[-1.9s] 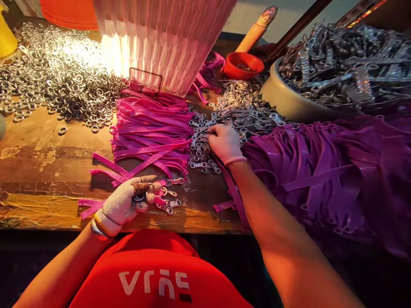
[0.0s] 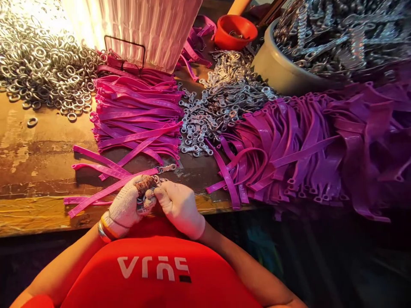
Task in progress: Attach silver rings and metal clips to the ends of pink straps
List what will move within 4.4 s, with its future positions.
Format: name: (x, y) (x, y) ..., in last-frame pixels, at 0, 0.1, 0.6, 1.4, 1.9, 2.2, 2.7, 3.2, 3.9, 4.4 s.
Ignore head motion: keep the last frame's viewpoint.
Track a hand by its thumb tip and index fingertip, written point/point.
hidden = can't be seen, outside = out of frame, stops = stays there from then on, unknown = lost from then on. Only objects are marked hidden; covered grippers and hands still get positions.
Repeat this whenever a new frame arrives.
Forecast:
handful of silver rings: (143, 204) (143, 203) (97, 189) hidden hidden hidden hidden hidden hidden (127, 182)
pink strap: hidden hidden hidden hidden hidden hidden (162, 176) (138, 169) (135, 165) (162, 177)
metal clip: (159, 181) (159, 181) (145, 187) (169, 171) (184, 160) (183, 166) (180, 173) hidden hidden (192, 179)
silver ring: (156, 180) (155, 180) (140, 187) (166, 170) (183, 159) (181, 165) (177, 175) hidden hidden hidden
left hand: (155, 180)/(151, 190) (155, 178)/(152, 189) (92, 169)/(110, 168) (160, 130)/(162, 125) (168, 128)/(168, 129) (169, 129)/(171, 125) (170, 167)/(163, 179) (166, 188)/(157, 197) (158, 188)/(159, 195) (142, 159)/(147, 157)
right hand: (157, 190)/(157, 194) (157, 189)/(154, 197) (144, 188)/(142, 187) (163, 185)/(158, 181) (185, 160)/(179, 154) (185, 163)/(174, 163) (184, 175)/(172, 166) (170, 180)/(166, 179) (166, 192)/(171, 187) (188, 159)/(189, 155)

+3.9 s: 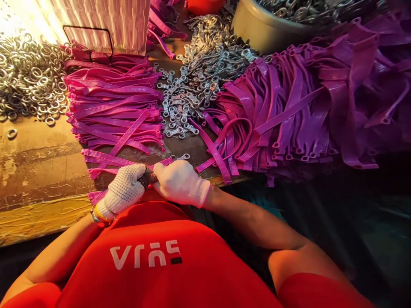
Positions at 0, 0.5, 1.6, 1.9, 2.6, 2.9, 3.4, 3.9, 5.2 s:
handful of silver rings: hidden (108, 178) (130, 185) (135, 187) (128, 186) (129, 186) (127, 186) (128, 186) hidden
pink strap: (117, 160) (143, 166) hidden hidden hidden hidden hidden hidden hidden
metal clip: hidden hidden (144, 170) (144, 168) (150, 162) (150, 159) (152, 150) (146, 156) (116, 176)
left hand: (145, 178)/(147, 184) (118, 153)/(126, 150) unknown
right hand: (153, 180)/(159, 175) (172, 144)/(173, 140) (141, 177)/(131, 165) (138, 176)/(130, 161) (140, 168)/(142, 158) (141, 164)/(144, 156) (146, 152)/(149, 147) (137, 160)/(142, 154) (116, 178)/(114, 175)

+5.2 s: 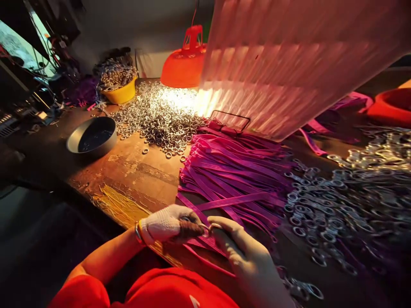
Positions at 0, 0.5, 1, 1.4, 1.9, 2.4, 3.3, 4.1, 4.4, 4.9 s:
round dark metal pan: (92, 137) (100, 135) (107, 134) (152, 144) (152, 144) (152, 144) (152, 144) (152, 144) (152, 144) hidden
handful of silver rings: hidden hidden hidden (203, 232) (211, 245) (218, 247) (220, 250) hidden hidden hidden
pink strap: (222, 202) (222, 202) (222, 202) (222, 202) (222, 202) (222, 202) (222, 202) (257, 207) (235, 211) (217, 213)
metal clip: (216, 228) (246, 238) (245, 241) (259, 240) (266, 244) (269, 245) hidden (345, 257) hidden hidden
silver ring: hidden hidden hidden (220, 225) (231, 232) (243, 239) hidden (298, 238) (267, 242) (268, 260)
right hand: (218, 231)/(212, 224) (241, 239)/(235, 230) (238, 238)/(231, 229) (244, 238)/(237, 224) (251, 244)/(243, 223) (249, 242)/(243, 226) (247, 248)/(242, 259) (307, 250)/(293, 228) (277, 252)/(261, 233) (282, 269)/(267, 250)

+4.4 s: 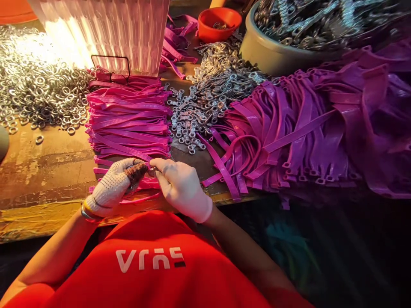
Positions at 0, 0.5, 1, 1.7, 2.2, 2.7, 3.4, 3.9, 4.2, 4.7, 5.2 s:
pink strap: (132, 160) (121, 171) (121, 173) (126, 167) (126, 170) (143, 178) (153, 181) hidden hidden hidden hidden
pink strap: hidden hidden hidden hidden hidden hidden (116, 172) (116, 172) (116, 172) (118, 172) (120, 162)
metal clip: hidden hidden hidden hidden hidden hidden (194, 147) (160, 177) (152, 178) (174, 162) hidden
silver ring: (152, 169) (158, 180) hidden hidden hidden hidden hidden hidden hidden hidden hidden
silver ring: hidden hidden hidden hidden hidden hidden hidden hidden (147, 179) (169, 160) (154, 172)
left hand: (148, 164)/(144, 176) (156, 181)/(152, 187) (151, 172)/(143, 188) (155, 179)/(149, 186) (152, 186)/(151, 192) (111, 185)/(120, 177) (149, 175)/(150, 166) (149, 183)/(147, 172) (150, 181)/(148, 173) (155, 162)/(155, 160) (150, 166)/(144, 182)
right hand: (158, 171)/(150, 165) (165, 179)/(158, 173) (158, 179)/(154, 177) (158, 173)/(155, 171) (162, 185)/(163, 179) (167, 189)/(174, 185) (195, 147)/(192, 145) (151, 182)/(148, 171) (154, 182)/(152, 188) (172, 164)/(166, 163) (160, 173)/(154, 169)

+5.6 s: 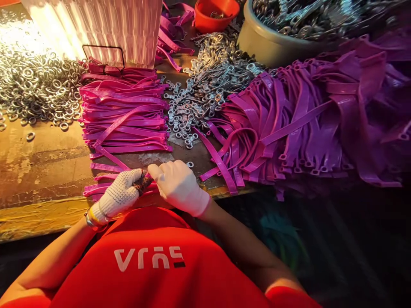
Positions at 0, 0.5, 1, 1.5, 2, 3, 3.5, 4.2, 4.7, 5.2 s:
handful of silver rings: hidden hidden hidden hidden (110, 185) (138, 193) (134, 197) (131, 191) (130, 191) (129, 197)
pink strap: (118, 162) (116, 160) (116, 160) (118, 166) (139, 173) hidden hidden hidden hidden hidden
metal clip: hidden hidden (153, 173) (167, 172) (180, 170) hidden hidden hidden hidden hidden
metal clip: hidden hidden hidden hidden hidden (151, 178) (151, 181) (152, 170) (151, 167) (149, 174)
left hand: (151, 179)/(144, 189) (143, 181)/(141, 189) (146, 174)/(144, 187) (144, 186)/(145, 193) (117, 161)/(128, 163) (147, 186)/(150, 160) (145, 181)/(148, 179) (144, 176)/(144, 176) (144, 173)/(145, 169) (144, 178)/(145, 177)
right hand: (157, 174)/(154, 174) (154, 173)/(153, 174) (150, 178)/(145, 161) (151, 187)/(159, 184) (179, 151)/(181, 145) (146, 189)/(135, 175) (144, 190)/(140, 175) (145, 176)/(144, 168) (146, 174)/(143, 163) (146, 181)/(135, 175)

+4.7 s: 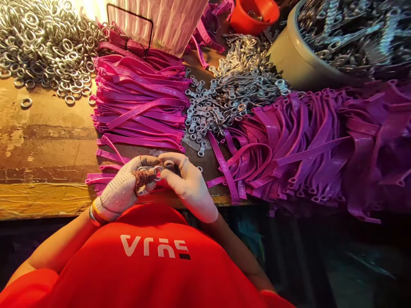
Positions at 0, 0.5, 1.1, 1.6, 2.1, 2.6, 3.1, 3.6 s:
handful of silver rings: (143, 187) (141, 194) (140, 188) (138, 177) (39, 140) (53, 153) (136, 196) (137, 200)
metal clip: (169, 165) (166, 173) (176, 164) (177, 166) (174, 164) (169, 165) (160, 173) (160, 175)
left hand: (163, 171)/(162, 166) (161, 176)/(160, 174) (158, 170)/(157, 165) (156, 173)/(152, 167) (50, 130)/(44, 122) (27, 108)/(62, 117) (143, 154)/(160, 161) (158, 187)/(160, 177)
right hand: (162, 172)/(159, 158) (161, 179)/(151, 171) (165, 166)/(164, 160) (166, 167)/(165, 160) (165, 166)/(164, 160) (159, 167)/(157, 161) (154, 175)/(147, 166) (153, 178)/(146, 170)

